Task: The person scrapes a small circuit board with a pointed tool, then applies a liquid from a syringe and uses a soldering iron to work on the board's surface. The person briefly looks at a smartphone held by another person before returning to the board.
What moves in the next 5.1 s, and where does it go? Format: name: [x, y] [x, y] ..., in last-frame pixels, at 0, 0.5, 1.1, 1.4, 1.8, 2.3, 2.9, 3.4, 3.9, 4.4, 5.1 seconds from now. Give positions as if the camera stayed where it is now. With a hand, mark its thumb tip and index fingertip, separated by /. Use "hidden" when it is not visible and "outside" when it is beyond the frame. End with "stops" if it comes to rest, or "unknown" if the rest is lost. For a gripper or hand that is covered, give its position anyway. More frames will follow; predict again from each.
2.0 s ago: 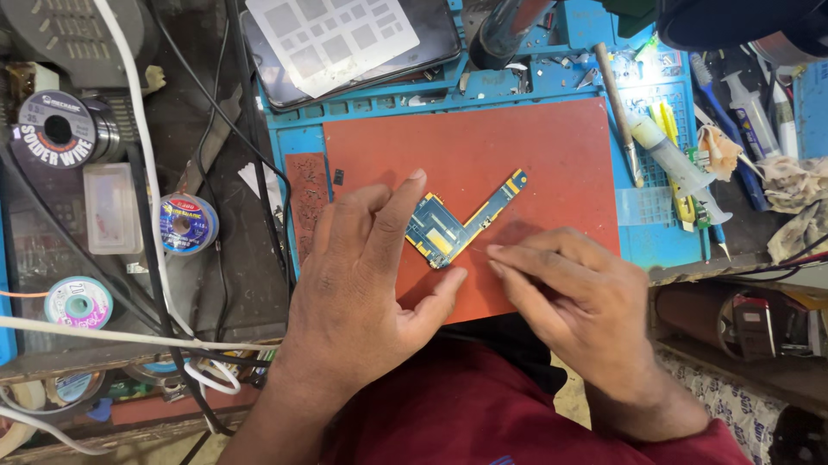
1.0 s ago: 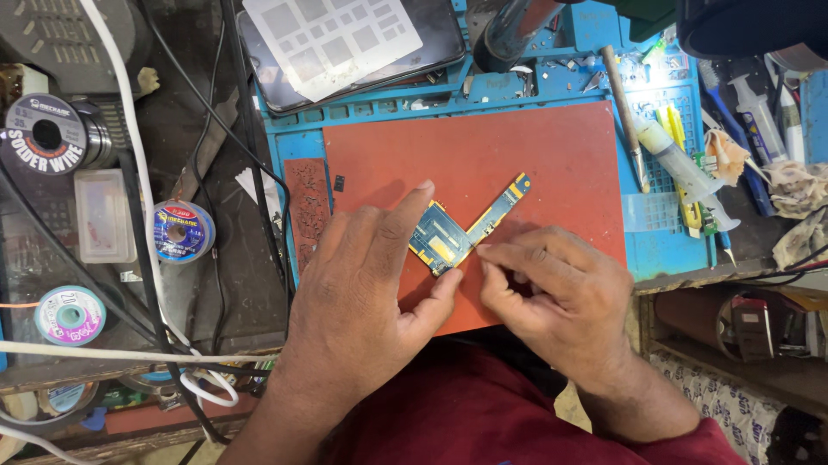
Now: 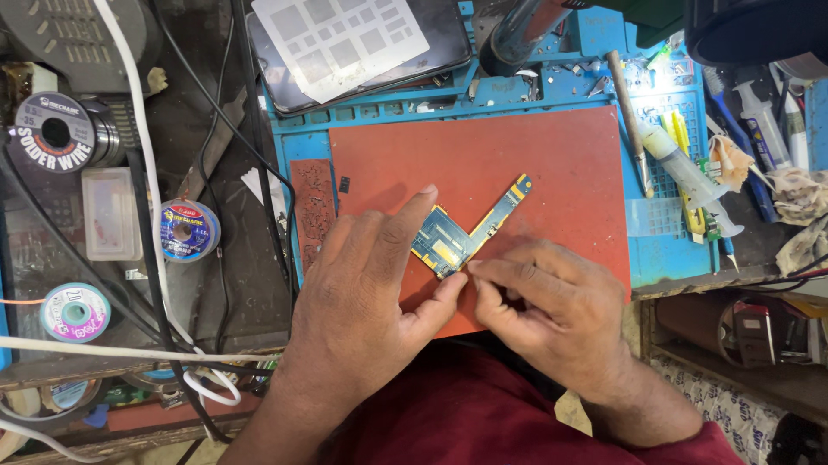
blue L-shaped circuit board: [457, 242] [455, 243] [458, 245] [458, 246] [457, 246] [456, 247] [451, 249] [450, 252] [448, 252] [444, 252] [440, 254]
small pointed metal blade: hidden hidden hidden hidden hidden [472, 252] [461, 272] [464, 255] [458, 260] [452, 267] [447, 267]
left hand: [455, 283]/[424, 187] [454, 285]/[423, 188] [456, 286]/[428, 190] [457, 287]/[427, 193] [455, 289]/[425, 195] [457, 288]/[427, 193] [451, 290]/[420, 200] [451, 292]/[422, 203] [449, 293]/[420, 202] [446, 291]/[416, 205] [443, 294]/[410, 201]
right hand: [487, 276]/[485, 258] [488, 273]/[486, 255] [488, 279]/[486, 260] [488, 279]/[487, 261] [486, 280]/[485, 263] [485, 272]/[483, 253] [479, 276]/[477, 258] [478, 276]/[476, 259] [470, 278]/[470, 260] [466, 277]/[466, 259] [463, 274]/[461, 259]

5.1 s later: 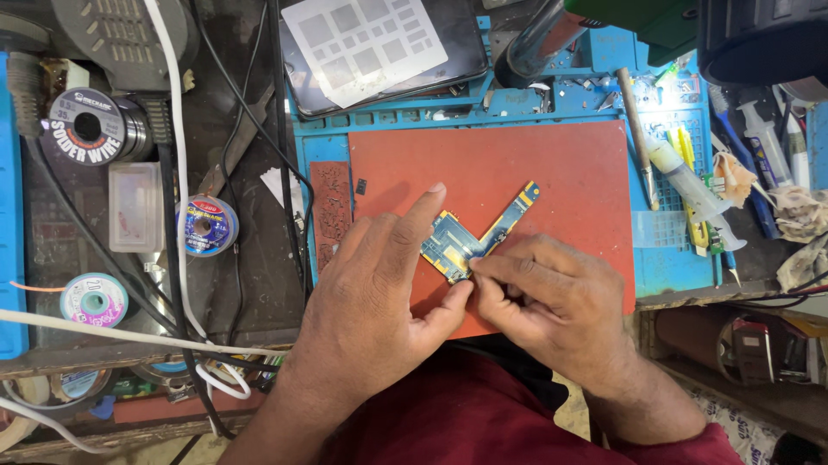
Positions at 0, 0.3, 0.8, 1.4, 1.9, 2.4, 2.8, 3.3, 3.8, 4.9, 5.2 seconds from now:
blue L-shaped circuit board: [464, 247] [459, 246] [456, 247] [452, 247] [451, 247] [447, 248] [444, 248] [439, 248] [433, 248] [401, 240] [394, 240]
small pointed metal blade: [467, 264] [471, 251] [460, 262] [464, 250] [456, 260] [451, 258] [447, 259] [452, 248] [438, 258] [412, 248] [411, 242]
left hand: [463, 292]/[436, 186] [459, 291]/[432, 190] [455, 293]/[428, 190] [453, 291]/[426, 192] [452, 292]/[425, 192] [448, 292]/[421, 195] [447, 292]/[419, 195] [443, 291]/[415, 194] [435, 295]/[404, 194] [404, 288]/[367, 178] [398, 290]/[360, 176]
right hand: [484, 273]/[484, 255] [481, 276]/[479, 257] [476, 277]/[474, 256] [473, 270]/[473, 251] [471, 274]/[469, 256] [468, 273]/[466, 252] [463, 277]/[462, 257] [465, 270]/[461, 252] [454, 274]/[453, 255] [435, 265]/[428, 244] [428, 262]/[423, 243]

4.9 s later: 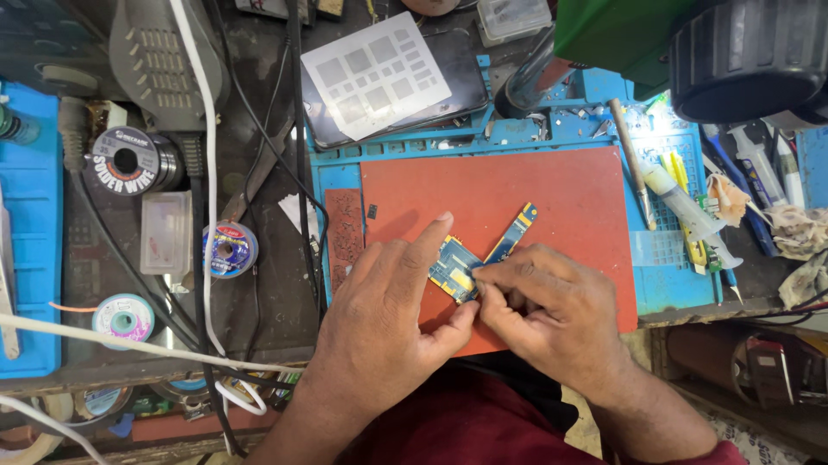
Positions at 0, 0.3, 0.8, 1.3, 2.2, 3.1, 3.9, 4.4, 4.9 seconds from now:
blue L-shaped circuit board: [467, 266] [462, 267] [455, 262] [451, 259] [445, 259] stops
small pointed metal blade: [468, 273] [468, 268] [461, 269] [458, 266] [453, 264] stops
left hand: [466, 308]/[443, 214] [462, 310]/[437, 213] [456, 307]/[432, 210] [456, 300]/[427, 204] [449, 303]/[423, 203] [448, 305]/[421, 204] stops
right hand: [489, 288]/[484, 270] [483, 285]/[480, 269] [477, 285]/[474, 269] [476, 279]/[473, 263] [471, 278]/[468, 261] [468, 280]/[464, 263] stops

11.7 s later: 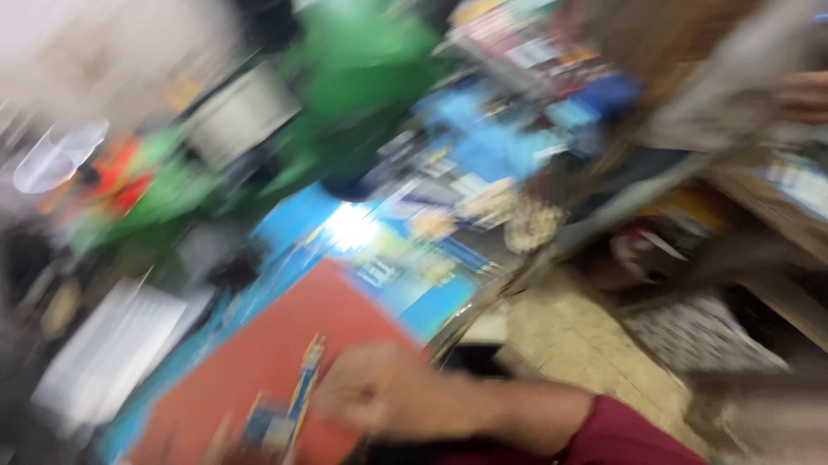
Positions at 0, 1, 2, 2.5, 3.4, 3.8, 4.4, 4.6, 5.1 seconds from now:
right hand: [328, 415]/[322, 405] [286, 409]/[278, 400] [289, 403]/[279, 393] [289, 405]/[278, 395] [289, 406]/[280, 395] [288, 408]/[279, 397] [288, 410]/[279, 399] [288, 411]/[278, 400] [288, 416]/[277, 404]

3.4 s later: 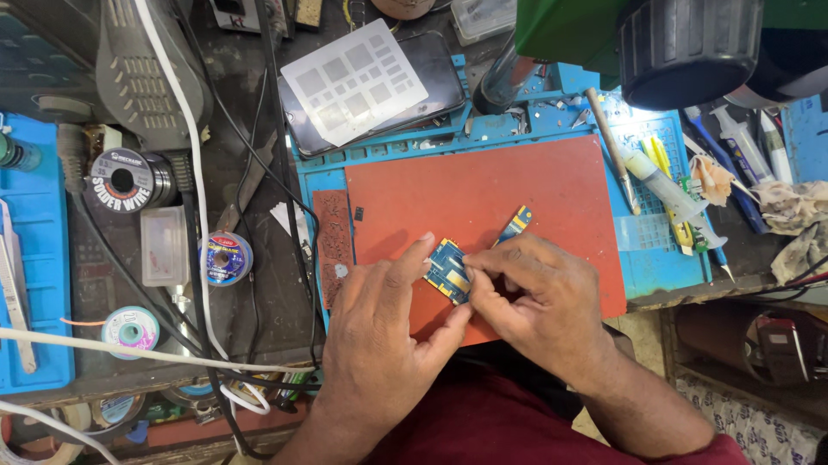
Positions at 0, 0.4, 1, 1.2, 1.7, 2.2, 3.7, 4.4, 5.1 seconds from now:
blue L-shaped circuit board: [458, 267] [458, 270] [457, 269] [458, 270] [462, 275] [459, 283] [481, 304] [514, 349] [491, 342]
small pointed metal blade: [461, 261] [459, 265] [457, 269] [456, 269] [459, 269] [457, 275] [534, 283] [579, 238] [604, 258]
left hand: [462, 313]/[427, 235] [462, 316]/[428, 238] [462, 317]/[430, 239] [462, 319]/[430, 241] [464, 322]/[431, 245] [462, 331]/[429, 250] [466, 339]/[440, 268] [485, 376]/[478, 311] [474, 361]/[495, 309]
right hand: [472, 279]/[472, 262] [471, 280]/[471, 264] [473, 283]/[473, 266] [472, 284]/[471, 267] [473, 290]/[471, 272] [473, 293]/[471, 277] [553, 304]/[552, 284] [621, 270]/[597, 244] [819, 284]/[825, 265]

